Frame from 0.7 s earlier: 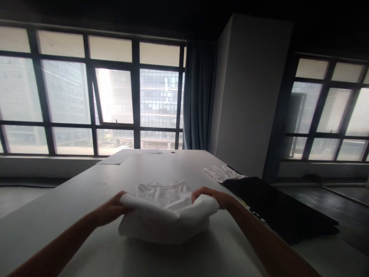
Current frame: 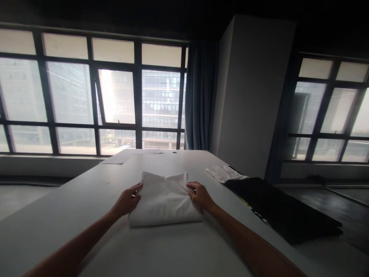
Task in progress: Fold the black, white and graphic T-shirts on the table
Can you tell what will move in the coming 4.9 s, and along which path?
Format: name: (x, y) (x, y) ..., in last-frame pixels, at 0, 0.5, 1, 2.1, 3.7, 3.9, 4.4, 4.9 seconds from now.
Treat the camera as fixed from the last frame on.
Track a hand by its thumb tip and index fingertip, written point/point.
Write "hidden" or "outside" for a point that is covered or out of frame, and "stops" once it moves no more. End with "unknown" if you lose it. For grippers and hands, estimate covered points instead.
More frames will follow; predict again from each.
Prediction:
white long-sleeved shirt: (165, 200) (165, 202) (164, 206) (165, 203) hidden (183, 200) (232, 183) (253, 197)
left hand: (143, 196)/(144, 186) (163, 216)/(166, 203) (165, 195)/(164, 188) (160, 202)/(156, 193) (142, 202)/(143, 197) (143, 204)/(143, 198) stops
right hand: (190, 194)/(185, 187) (169, 209)/(168, 199) (166, 193)/(166, 185) (173, 198)/(179, 190) unknown

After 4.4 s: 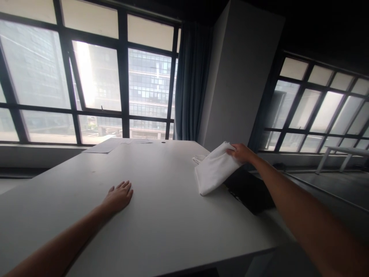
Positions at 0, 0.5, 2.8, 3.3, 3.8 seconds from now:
white long-sleeved shirt: (216, 168) (233, 180) hidden hidden (157, 170)
left hand: (132, 190)/(132, 184) (134, 190)/(133, 184) (144, 196)/(145, 196) unknown
right hand: (227, 151)/(227, 152) (230, 169)/(233, 168) unknown

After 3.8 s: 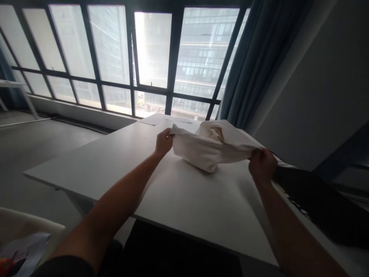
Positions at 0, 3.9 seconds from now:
white long-sleeved shirt: (208, 148) (136, 144)
large plain black garment: (323, 204) (213, 155)
left hand: (174, 136)/(177, 135) (201, 166)/(204, 158)
right hand: (254, 147)/(251, 149) (211, 173)/(209, 156)

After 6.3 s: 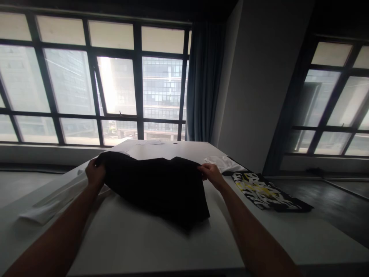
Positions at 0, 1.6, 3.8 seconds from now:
large plain black garment: (159, 187) (77, 181) (76, 187)
black graphic T-shirt: (265, 192) (265, 192) (159, 186)
left hand: (103, 158)/(100, 159) (80, 179)/(73, 180) (144, 173)/(140, 176)
right hand: (198, 166)/(201, 170) (146, 172)/(146, 161) (191, 184)/(189, 178)

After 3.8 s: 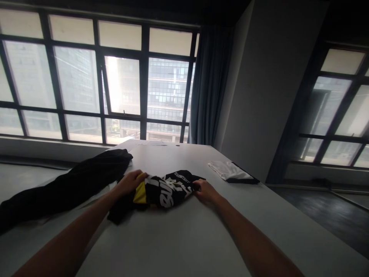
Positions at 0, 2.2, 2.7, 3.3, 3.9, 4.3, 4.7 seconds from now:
black graphic T-shirt: (161, 191) (110, 163) (104, 167) stops
white T-shirt: (229, 171) (229, 171) (205, 174) (182, 210) (184, 195) (175, 201) (174, 169)
left hand: (147, 176)/(142, 180) (139, 174)/(132, 171) (166, 193)/(166, 181) (171, 201)/(176, 197) (162, 184)/(160, 188) (168, 187)/(168, 189) (137, 161)/(137, 163)
right hand: (194, 191)/(193, 184) (223, 184)/(223, 181) (195, 185)/(191, 180) (189, 194)/(183, 185) (199, 176)/(198, 178) (179, 193)/(178, 189) (208, 174)/(211, 172)

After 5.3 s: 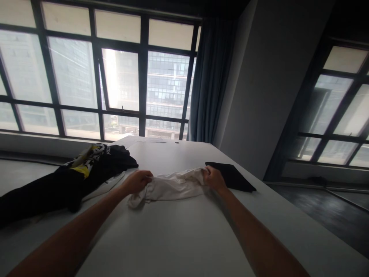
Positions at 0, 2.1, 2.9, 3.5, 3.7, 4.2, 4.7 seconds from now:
white T-shirt: (171, 187) (59, 172) stops
small plain black T-shirt: (234, 176) (209, 174) (182, 185) (169, 179) (175, 185) (172, 172) (174, 188)
left hand: (151, 177)/(152, 178) (158, 170)/(156, 161) (167, 181)/(162, 166) (143, 168)/(146, 157) (154, 193)/(152, 178) (135, 169)/(145, 157) (152, 190)/(152, 172)
right hand: (204, 169)/(203, 172) (196, 182)/(194, 180) (185, 177)/(183, 179) (207, 172)/(204, 163) (204, 170)/(207, 170) (215, 170)/(211, 165) (206, 198)/(202, 180)

